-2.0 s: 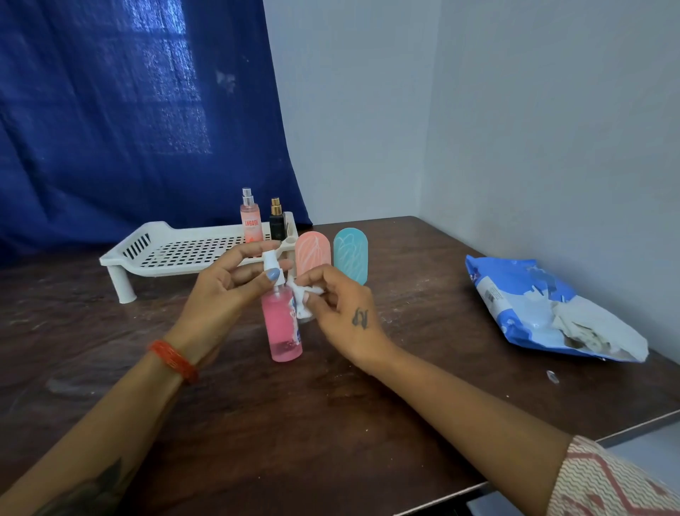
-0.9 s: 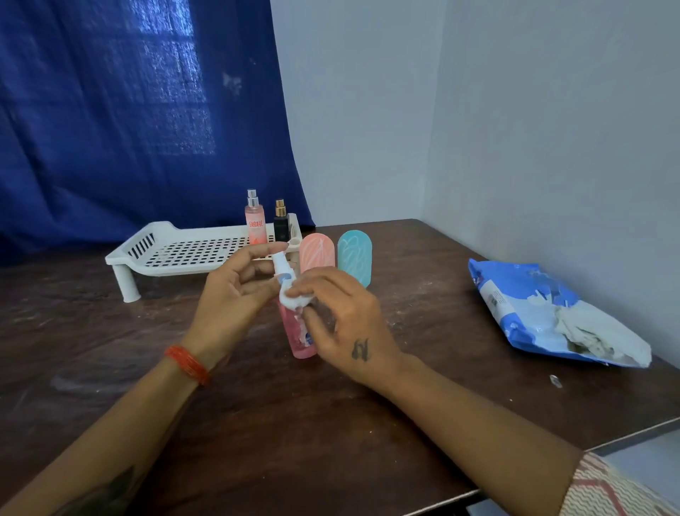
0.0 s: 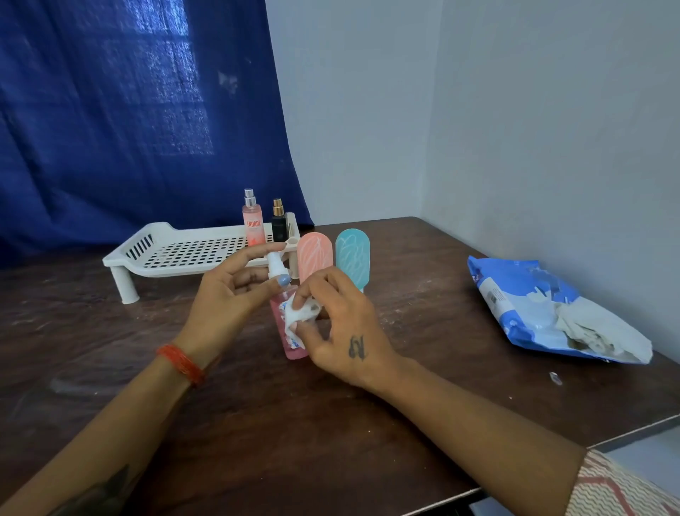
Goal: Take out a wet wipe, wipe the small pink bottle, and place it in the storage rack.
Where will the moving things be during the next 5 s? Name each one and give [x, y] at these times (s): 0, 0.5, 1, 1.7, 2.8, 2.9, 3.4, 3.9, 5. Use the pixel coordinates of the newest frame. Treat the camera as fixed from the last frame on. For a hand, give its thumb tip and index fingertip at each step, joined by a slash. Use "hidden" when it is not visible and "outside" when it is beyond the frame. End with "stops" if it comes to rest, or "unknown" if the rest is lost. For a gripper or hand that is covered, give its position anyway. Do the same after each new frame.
small pink spray bottle with white nozzle: [284, 313] [274, 290] [281, 295] [296, 314] [296, 308] [296, 308] [294, 308] [292, 308] [205, 212]
white wet wipe: [300, 315] [305, 327] [316, 327] [290, 269] [331, 289] [329, 299] [329, 327] stops
left hand: [289, 283]/[287, 241] [262, 261]/[255, 229] [274, 267]/[268, 232] [301, 302]/[300, 240] [302, 304]/[297, 240] [303, 304]/[297, 239] [301, 292]/[285, 230] [267, 265]/[256, 225] [217, 261]/[192, 235]
right hand: [293, 321]/[295, 297] [294, 323]/[307, 307] [308, 325]/[313, 310] [294, 281]/[284, 260] [331, 278]/[334, 265] [329, 287]/[330, 279] [323, 314]/[315, 287] [298, 312]/[263, 255] [221, 219]/[207, 189]

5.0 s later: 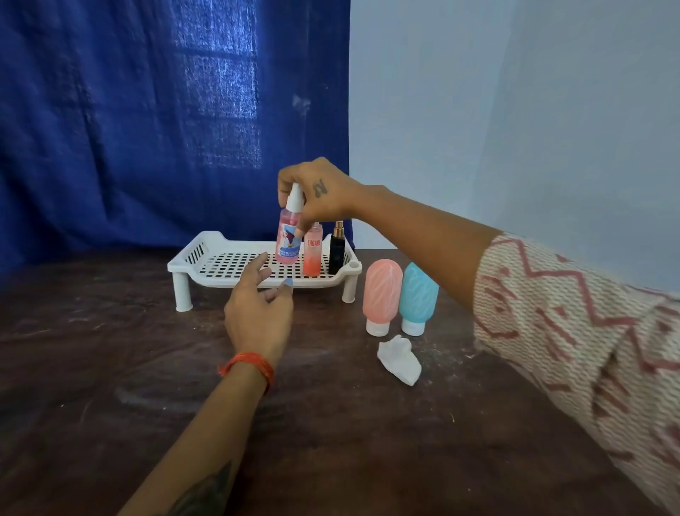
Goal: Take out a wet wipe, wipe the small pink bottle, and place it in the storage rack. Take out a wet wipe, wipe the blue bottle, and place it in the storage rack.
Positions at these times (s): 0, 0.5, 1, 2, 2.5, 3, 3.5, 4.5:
small pink spray bottle with white nozzle: [290, 229] [282, 244] [282, 247] [293, 246] stops
white wet wipe: [399, 360] [399, 360] [399, 360] [399, 360] [399, 360] [399, 360] [399, 360] [400, 295]
blue squeeze bottle with white cap: [418, 299] [418, 299] [418, 299] [418, 299] [445, 288] [401, 316] [380, 329] [394, 333]
left hand: [288, 279]/[264, 249] [290, 285]/[270, 254] [288, 284]/[268, 253] [344, 299]/[328, 254] [356, 302]/[339, 256] [404, 345]/[371, 248] [383, 349]/[375, 270] [403, 377]/[384, 278]
right hand: [294, 236]/[286, 206] [284, 242]/[273, 221] [283, 240]/[268, 217] [415, 291]/[427, 253] [432, 280]/[450, 258] [382, 311]/[392, 280] [391, 324]/[388, 312] [398, 298]/[396, 287]

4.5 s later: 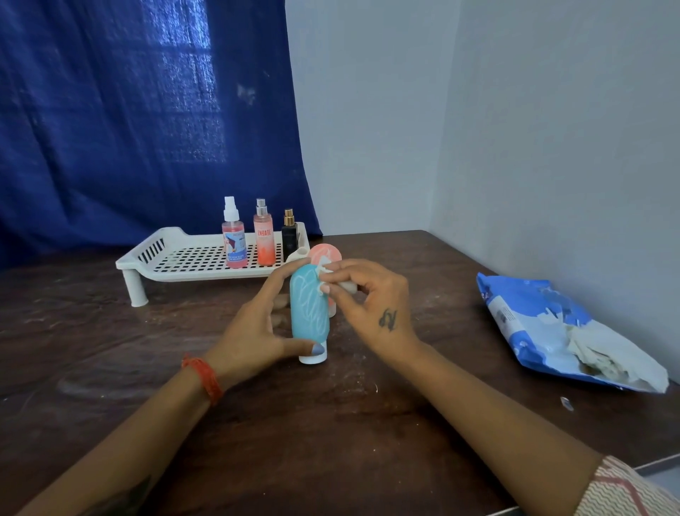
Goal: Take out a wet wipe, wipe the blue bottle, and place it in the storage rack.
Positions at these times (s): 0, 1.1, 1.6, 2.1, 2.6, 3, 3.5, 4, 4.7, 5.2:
white wet wipe: [327, 277] [307, 280] [305, 282] [324, 277] [324, 261] [328, 272] [317, 276] [317, 272] [300, 275] [299, 275]
right hand: [326, 280]/[325, 270] [321, 279]/[312, 269] [318, 287]/[311, 274] [318, 273]/[317, 257] [329, 270]/[327, 260] [325, 275]/[328, 246] [324, 282]/[318, 273] [317, 288]/[316, 270] [310, 302]/[300, 276] [310, 297]/[301, 272]

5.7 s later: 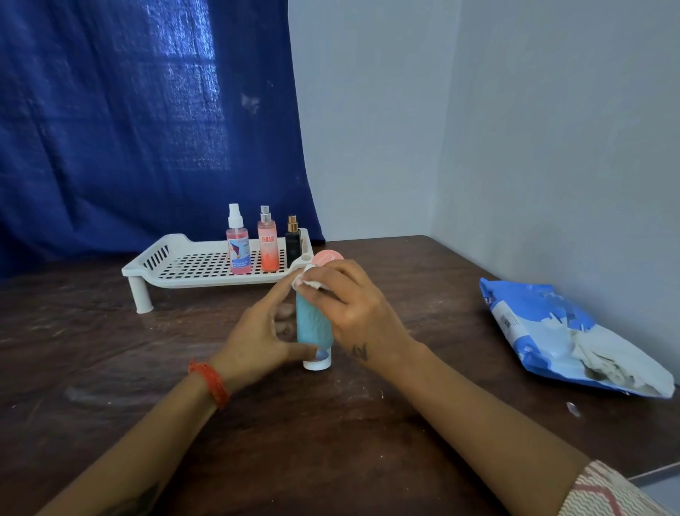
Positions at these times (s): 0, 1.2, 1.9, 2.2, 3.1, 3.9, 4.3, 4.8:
white wet wipe: [305, 280] [321, 302] [322, 292] [327, 312] [330, 323] [323, 325] [322, 319] [319, 326]
right hand: [313, 306]/[305, 278] [339, 301]/[322, 300] [335, 294]/[327, 288] [337, 304]/[329, 302] [330, 317]/[329, 314] [326, 325]/[324, 323] [328, 319]/[324, 317] [324, 324]/[320, 322]

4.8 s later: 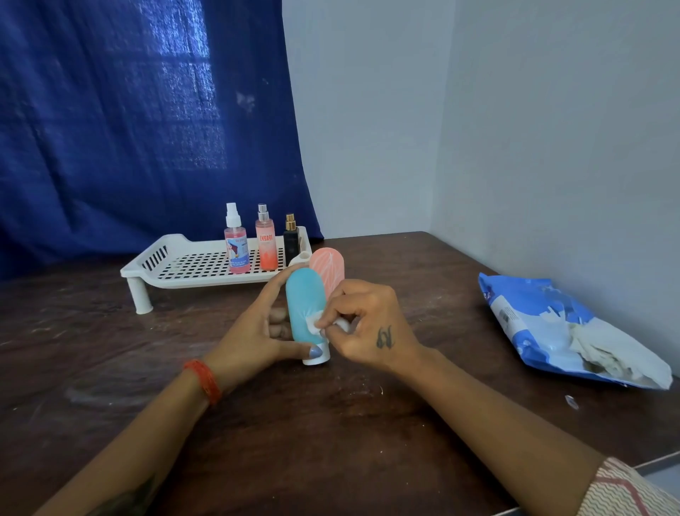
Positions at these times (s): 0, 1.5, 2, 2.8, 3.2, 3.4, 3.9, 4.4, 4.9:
white wet wipe: [318, 323] [301, 335] [297, 329] [295, 323] [289, 326] [290, 301] [326, 280] [333, 293] [338, 331]
blue squeeze bottle with white cap: [306, 315] [304, 307] [302, 304] [306, 300] [305, 300] [307, 287] [314, 314] [310, 314] [307, 313]
right hand: [323, 322]/[319, 320] [315, 339]/[309, 338] [313, 335]/[305, 332] [316, 341]/[298, 340] [310, 344]/[298, 338] [309, 344]/[289, 319] [327, 291]/[318, 257] [326, 289]/[330, 275] [327, 331]/[326, 322]

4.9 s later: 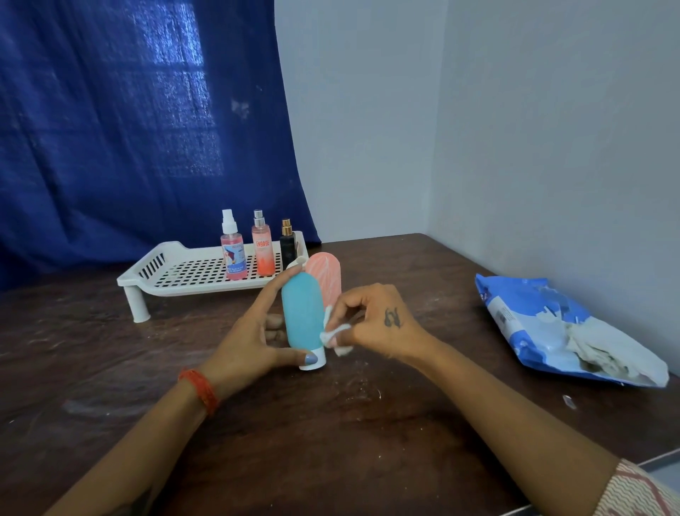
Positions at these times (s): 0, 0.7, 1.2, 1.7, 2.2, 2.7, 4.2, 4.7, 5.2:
white wet wipe: [335, 335] [325, 342] [331, 308] [311, 297] [309, 291] [319, 285] [322, 292] stops
left hand: [320, 364]/[303, 264] [316, 363]/[304, 265] [328, 362]/[303, 261] [323, 368]/[312, 270] stops
right hand: [324, 336]/[323, 326] [330, 339]/[315, 335] [326, 309]/[321, 291] [326, 296]/[309, 277] [319, 296]/[306, 273] [327, 290]/[317, 269] [319, 290]/[314, 276] [323, 289]/[321, 277] [318, 291]/[324, 277]

